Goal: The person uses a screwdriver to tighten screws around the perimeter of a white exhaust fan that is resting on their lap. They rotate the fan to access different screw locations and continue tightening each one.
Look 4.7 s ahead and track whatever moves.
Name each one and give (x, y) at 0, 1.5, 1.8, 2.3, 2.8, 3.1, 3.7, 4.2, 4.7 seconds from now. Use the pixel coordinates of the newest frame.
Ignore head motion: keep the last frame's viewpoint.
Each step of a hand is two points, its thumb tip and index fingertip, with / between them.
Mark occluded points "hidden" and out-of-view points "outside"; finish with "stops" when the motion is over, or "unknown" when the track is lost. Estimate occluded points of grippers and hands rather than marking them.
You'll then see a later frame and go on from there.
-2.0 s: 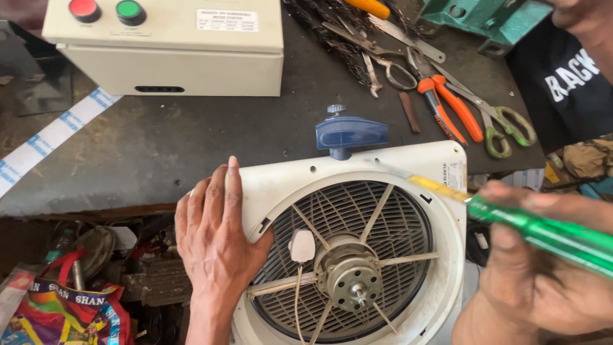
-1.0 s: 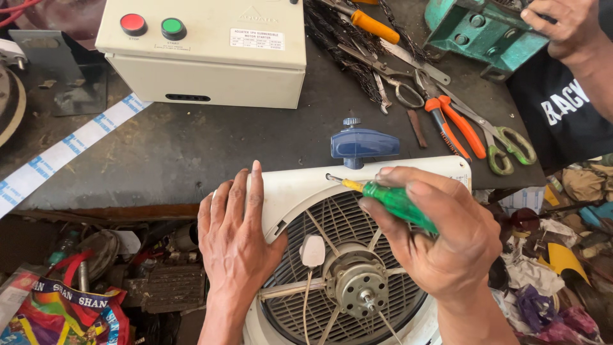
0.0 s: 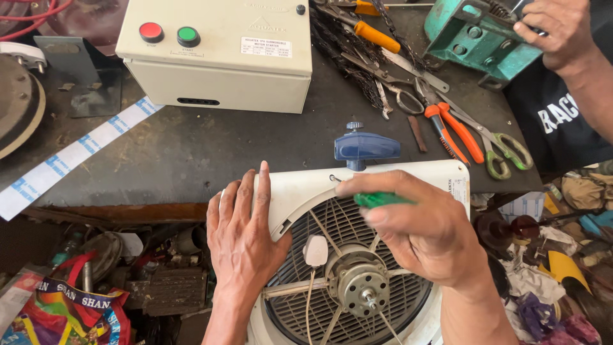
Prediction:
green-handled screwdriver: (369, 199) (373, 199) (373, 196) (371, 202) (368, 206) (371, 203) (369, 200) (370, 203) (396, 202)
right hand: (363, 214)/(369, 204) (358, 195)/(386, 177) (365, 202)/(386, 189) (363, 202)/(386, 198) (351, 205)/(382, 197) (360, 211)/(383, 203) (355, 197)/(378, 187) (360, 204)/(382, 197) (392, 209)/(430, 195)

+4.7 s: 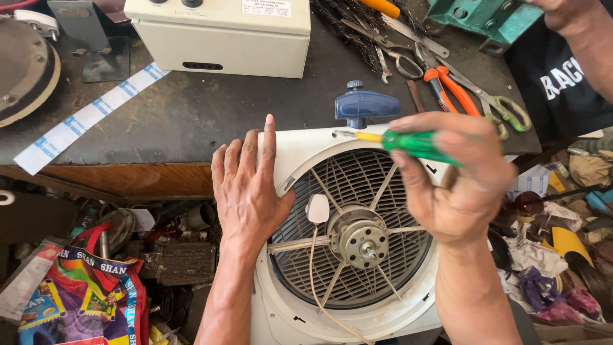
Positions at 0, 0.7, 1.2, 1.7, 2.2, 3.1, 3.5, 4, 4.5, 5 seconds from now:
green-handled screwdriver: (397, 142) (480, 145) (461, 144) outside (574, 107) (552, 116) (560, 114) (541, 110) (530, 115) (540, 128)
left hand: (283, 190)/(266, 120) (280, 189)/(262, 118) (287, 187)/(268, 110) (405, 160)/(456, 83) (385, 151)/(445, 88) (389, 160)/(426, 105) (391, 161)/(420, 110) (391, 157)/(420, 107) (389, 156)/(419, 107) (400, 168)/(424, 110)
right hand: (394, 153)/(431, 128) (440, 168)/(486, 103) (422, 178)/(473, 108) (583, 134)/outside (572, 101)/outside (532, 108)/(601, 90) (587, 106)/(598, 101) outside/(588, 122) outside/(583, 128) outside/(604, 84)

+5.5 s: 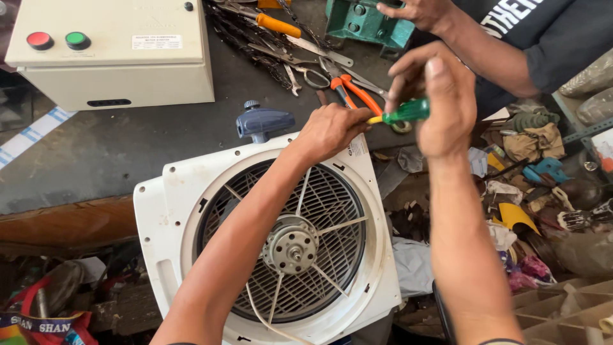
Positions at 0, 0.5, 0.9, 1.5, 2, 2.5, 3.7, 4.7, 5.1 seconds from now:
left hand: (368, 126)/(371, 115) (365, 124)/(369, 116) (368, 124)/(369, 119) (345, 127)/(370, 114) (343, 123)/(357, 94) (337, 172)/(358, 93) (338, 173)/(354, 91) (296, 150)/(326, 104) (248, 175)/(228, 125)
right hand: (437, 56)/(400, 73) (400, 122)/(391, 107) (419, 58)/(388, 78) (400, 105)/(398, 91) (394, 107)/(408, 88) (388, 109)/(413, 76) (397, 107)/(427, 81) (405, 115)/(430, 85) (395, 115)/(431, 96)

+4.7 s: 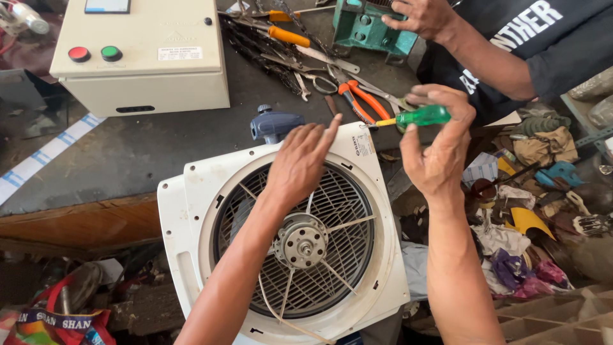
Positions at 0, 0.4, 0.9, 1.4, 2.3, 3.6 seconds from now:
green-handled screwdriver: (407, 119) (409, 123) (460, 183) (447, 194) (422, 187) (423, 194)
left hand: (307, 155)/(337, 111) (262, 178)/(244, 130) (240, 188)/(229, 138) (245, 183)/(231, 137) (244, 183)/(230, 138) (243, 183)/(227, 141)
right hand: (413, 120)/(436, 92) (402, 120)/(437, 102) (462, 185)/(520, 184) (448, 196)/(499, 194) (420, 187)/(455, 189) (483, 191)/(483, 183)

